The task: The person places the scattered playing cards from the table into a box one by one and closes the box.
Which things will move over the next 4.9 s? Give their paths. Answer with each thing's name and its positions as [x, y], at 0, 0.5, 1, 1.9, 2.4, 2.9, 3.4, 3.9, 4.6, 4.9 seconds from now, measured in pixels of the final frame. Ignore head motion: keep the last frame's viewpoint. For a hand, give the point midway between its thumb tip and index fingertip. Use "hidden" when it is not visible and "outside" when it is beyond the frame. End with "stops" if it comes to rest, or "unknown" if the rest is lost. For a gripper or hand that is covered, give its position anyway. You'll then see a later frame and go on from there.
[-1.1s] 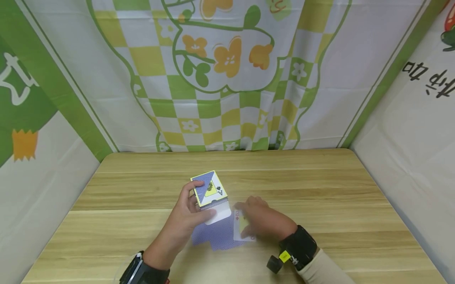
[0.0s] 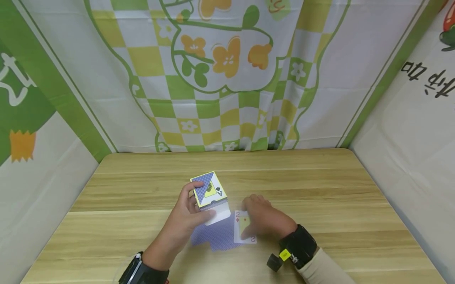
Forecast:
playing card box: [209, 192] [209, 192] [209, 192] [200, 185] [203, 187] [212, 194] [205, 188] stops
blue-backed picture card: [245, 226] [244, 216] [239, 181] [210, 212] [212, 207] hidden hidden hidden hidden hidden
blue-backed playing card: [221, 238] [221, 238] [221, 238] [221, 238] [221, 238] [221, 238] [221, 238] [218, 238] [229, 241] [232, 242]
left hand: [202, 196] [202, 197] [202, 196] [193, 192] [196, 193] [207, 200] [198, 194] stops
right hand: [237, 222] [235, 208] [234, 184] [212, 219] [212, 215] [215, 204] [223, 192] [207, 229] [219, 234] [223, 238]

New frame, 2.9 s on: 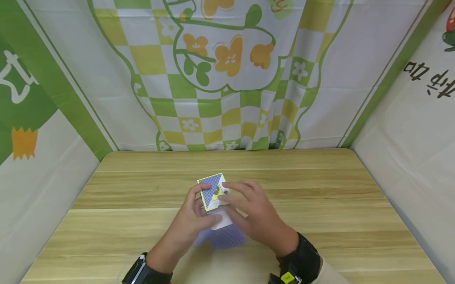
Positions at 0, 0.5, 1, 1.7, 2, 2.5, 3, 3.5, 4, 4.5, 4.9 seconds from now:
playing card box: [213, 193] [207, 187] stops
blue-backed playing card: [229, 231] [229, 231] [224, 228] [229, 233] [232, 235] [235, 229] [240, 209] [254, 185] [250, 188] [240, 199] [224, 217]
blue-backed playing card: hidden hidden hidden [228, 236] [231, 237] [235, 232] [242, 221] [250, 218] [250, 218] [250, 218] hidden
blue-backed playing card: [223, 237] [223, 237] [219, 237] [230, 240] [233, 241] [238, 238] stops
left hand: [209, 199] [199, 193] stops
right hand: [217, 203] [224, 191] [208, 227] [219, 233] [223, 236] [224, 227] [229, 205] [250, 182] [247, 181] [233, 197] [221, 218]

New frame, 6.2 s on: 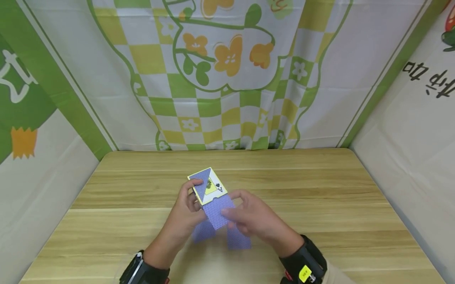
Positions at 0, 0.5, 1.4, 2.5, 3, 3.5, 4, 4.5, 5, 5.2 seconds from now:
blue-backed playing card: hidden hidden [247, 218] [240, 225] [238, 229] [237, 229] [237, 230] [238, 226] [258, 221] [264, 192]
right hand: [218, 203] [224, 197] [239, 216] [229, 225] [227, 229] [228, 233] [228, 234] [228, 233] [249, 213] [254, 187]

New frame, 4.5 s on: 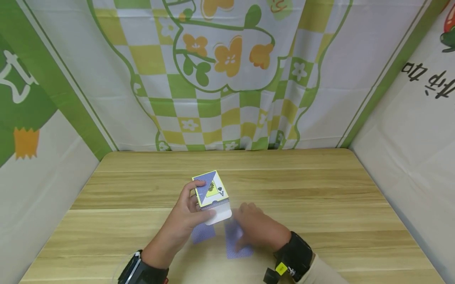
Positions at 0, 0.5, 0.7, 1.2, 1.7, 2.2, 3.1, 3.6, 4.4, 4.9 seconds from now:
blue-backed playing card: [238, 226] [258, 222] [263, 193] [256, 181] [229, 216] [221, 219] [220, 208] hidden hidden hidden
right hand: [228, 233] [249, 213] [254, 187] [254, 177] [228, 212] [219, 213] [221, 198] [226, 195] [226, 209] [222, 233]

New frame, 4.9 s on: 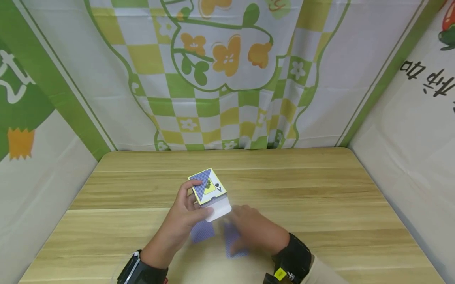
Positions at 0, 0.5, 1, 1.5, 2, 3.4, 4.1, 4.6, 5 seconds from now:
blue-backed playing card: [235, 240] [234, 239] [233, 240] [233, 246] [233, 248] [255, 204] [250, 184] [245, 186] [229, 210]
right hand: [221, 233] [219, 234] [220, 237] [219, 245] [219, 248] [247, 197] [251, 179] [240, 186] [229, 210]

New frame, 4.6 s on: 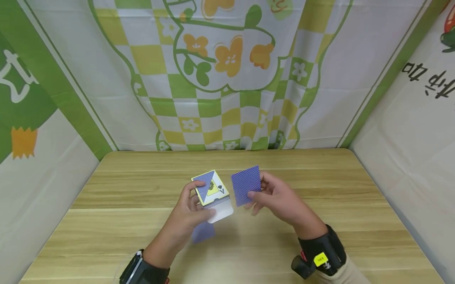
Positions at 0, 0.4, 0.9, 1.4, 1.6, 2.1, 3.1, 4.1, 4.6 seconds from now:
playing card box: [211, 190] [209, 189] [209, 188] [204, 184] [205, 185] [214, 191] [204, 185] stops
blue-backed playing card: [247, 186] [231, 211] [221, 224] [222, 209] [221, 207] hidden hidden hidden hidden
right hand: [241, 187] [230, 210] [222, 223] [221, 207] [221, 199] [225, 193] [231, 201] [201, 226] [200, 242]

